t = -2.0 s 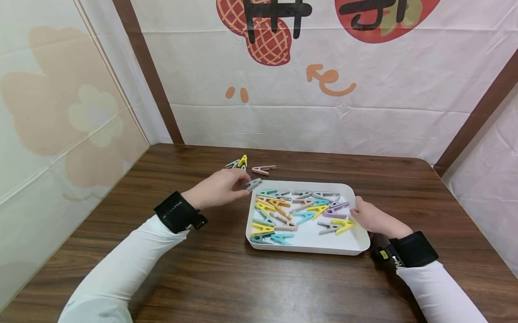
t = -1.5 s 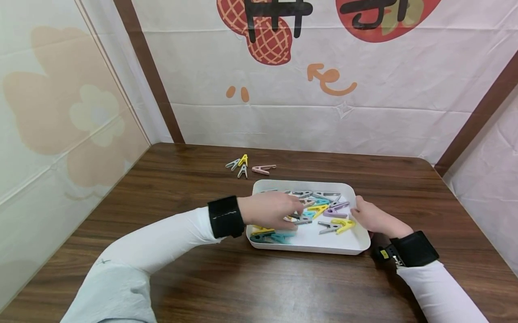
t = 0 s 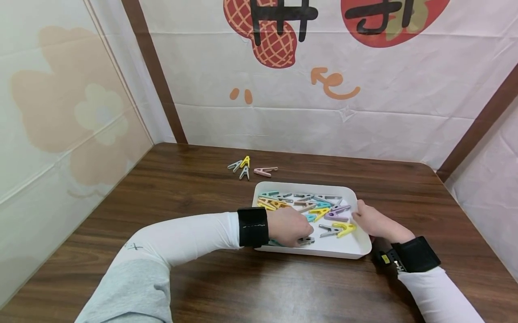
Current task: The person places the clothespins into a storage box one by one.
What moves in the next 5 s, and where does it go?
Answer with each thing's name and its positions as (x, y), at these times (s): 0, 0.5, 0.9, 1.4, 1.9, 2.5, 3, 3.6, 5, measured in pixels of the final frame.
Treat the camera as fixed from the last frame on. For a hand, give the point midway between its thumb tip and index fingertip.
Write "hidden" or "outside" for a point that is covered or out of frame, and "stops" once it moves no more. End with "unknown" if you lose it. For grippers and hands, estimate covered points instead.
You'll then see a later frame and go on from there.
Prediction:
gray clothespin: (244, 172) (244, 172) (244, 172) (244, 172) (245, 171) (245, 171) (251, 160) (295, 179) (319, 230)
left hand: (290, 240) (289, 217) (259, 178) (235, 165) (239, 173) (232, 174) (240, 164) (281, 182) (306, 228)

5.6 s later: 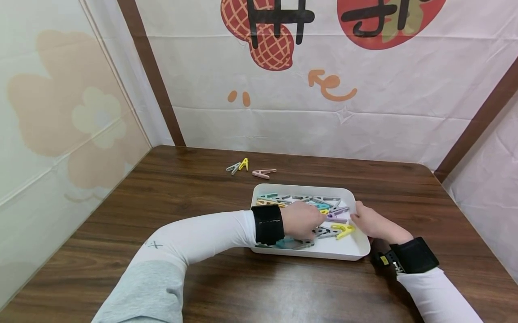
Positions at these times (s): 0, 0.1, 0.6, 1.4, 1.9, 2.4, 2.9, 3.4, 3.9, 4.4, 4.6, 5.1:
gray clothespin: (234, 168) (234, 168) (234, 168) (235, 166) (236, 167) (234, 164) (267, 159) (306, 187) (324, 209) (330, 221) stops
left hand: (306, 229) (306, 228) (268, 179) (224, 168) (222, 172) (220, 170) (253, 163) (291, 189) (306, 214) (310, 220) (315, 221) (317, 224)

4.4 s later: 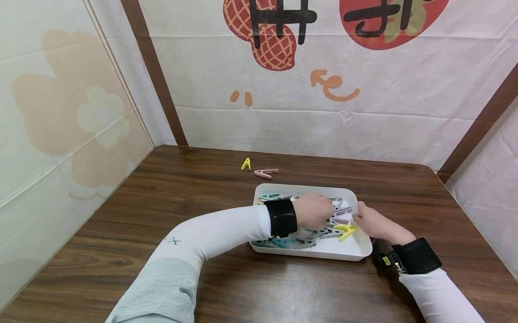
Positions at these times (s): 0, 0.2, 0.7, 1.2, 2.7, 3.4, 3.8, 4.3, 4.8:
yellow clothespin: (246, 164) (246, 164) (246, 164) (246, 164) (248, 162) (254, 157) (270, 155) (310, 183) (333, 229)
left hand: (312, 220) (316, 221) (319, 224) (318, 213) (236, 167) (240, 162) (255, 159) (293, 186) (314, 230)

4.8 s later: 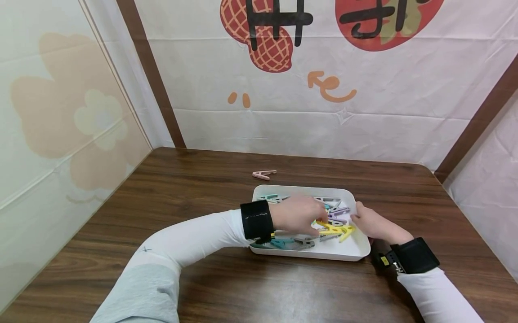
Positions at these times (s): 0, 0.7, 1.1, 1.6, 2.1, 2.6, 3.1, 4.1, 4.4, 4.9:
yellow clothespin: (330, 230) (328, 248) (326, 248) stops
pink clothespin: (263, 174) (263, 174) (263, 174) (263, 174) (263, 174) (263, 174) (266, 174) (267, 171) (270, 163) (302, 173)
left hand: (312, 230) (309, 246) (305, 246) (302, 245) (299, 209) (263, 166) (257, 172) (257, 175) (259, 168) (289, 180)

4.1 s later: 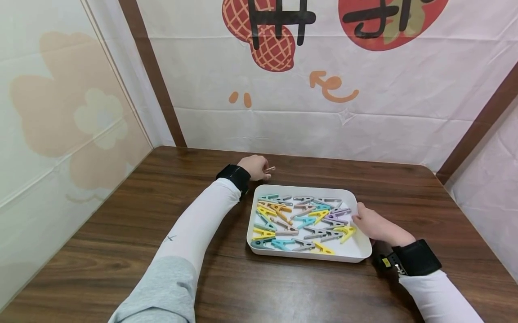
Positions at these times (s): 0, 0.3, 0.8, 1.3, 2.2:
pink clothespin: (268, 171) (271, 163) (304, 173) (333, 206) (354, 246)
left hand: (258, 175) (260, 168) (290, 180) (320, 211) (333, 247)

